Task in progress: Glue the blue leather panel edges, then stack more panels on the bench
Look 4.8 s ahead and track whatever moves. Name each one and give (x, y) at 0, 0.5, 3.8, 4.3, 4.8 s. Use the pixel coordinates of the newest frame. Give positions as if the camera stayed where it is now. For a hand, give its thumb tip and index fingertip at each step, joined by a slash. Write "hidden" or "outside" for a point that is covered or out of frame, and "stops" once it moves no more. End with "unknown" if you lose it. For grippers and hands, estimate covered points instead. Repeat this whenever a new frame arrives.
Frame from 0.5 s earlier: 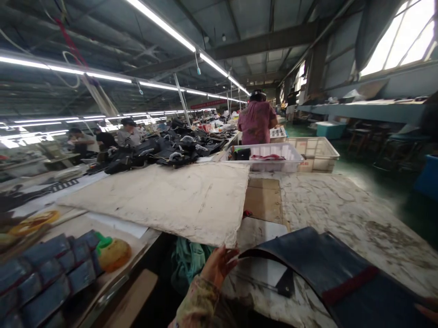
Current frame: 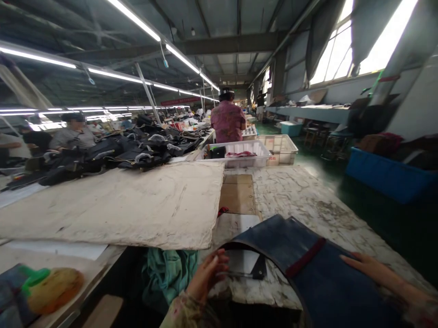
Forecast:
left hand: (219, 259)/(222, 255) (300, 290)/(304, 292) (332, 271)/(326, 256) (298, 237)/(297, 240) (300, 255)/(298, 245)

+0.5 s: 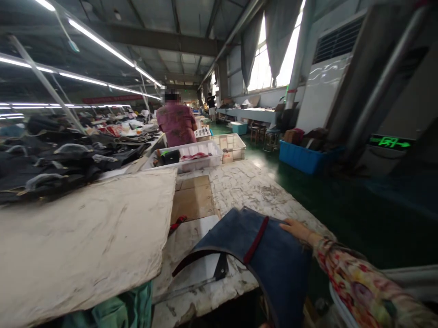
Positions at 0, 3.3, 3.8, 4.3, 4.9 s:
blue leather panel with red stripe: hidden hidden (262, 208) (261, 208) (276, 215)
left hand: (257, 273)/(261, 272) (274, 247)/(271, 235) (251, 225)/(252, 227) (254, 241)/(253, 232) (257, 245)/(256, 231)

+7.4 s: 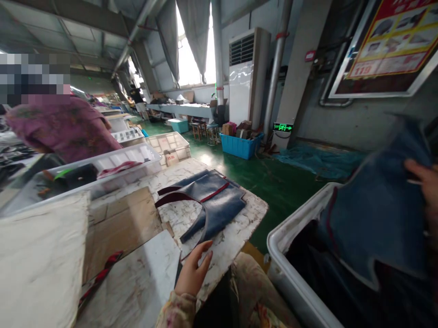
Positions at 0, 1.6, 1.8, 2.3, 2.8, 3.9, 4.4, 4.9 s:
blue leather panel with red stripe: (376, 205) (197, 183) (202, 194) (185, 180) stops
blue leather panel with red stripe: hidden hidden hidden hidden hidden (214, 165) (198, 210) (211, 209)
left hand: (210, 253)/(210, 243) (177, 226)/(181, 216) (182, 227)/(185, 218) (183, 223)/(179, 217) (210, 240)/(208, 230) (175, 232)/(185, 227) (181, 257)/(184, 246) unknown
right hand: (393, 159)/(378, 151) (222, 177)/(220, 179) (223, 185)/(224, 187) (242, 182)/(241, 180) unknown

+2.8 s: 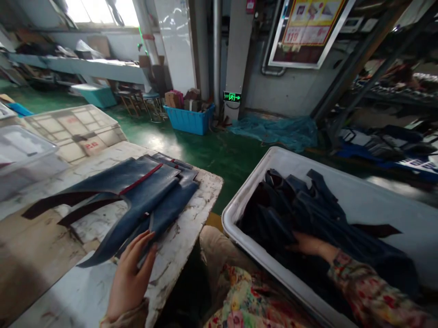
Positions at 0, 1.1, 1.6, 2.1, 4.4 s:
blue leather panel with red stripe: hidden (75, 156) (130, 217) (158, 204) (149, 207)
left hand: (153, 249)/(151, 236) (86, 266)/(113, 246) (111, 290)/(122, 265) unknown

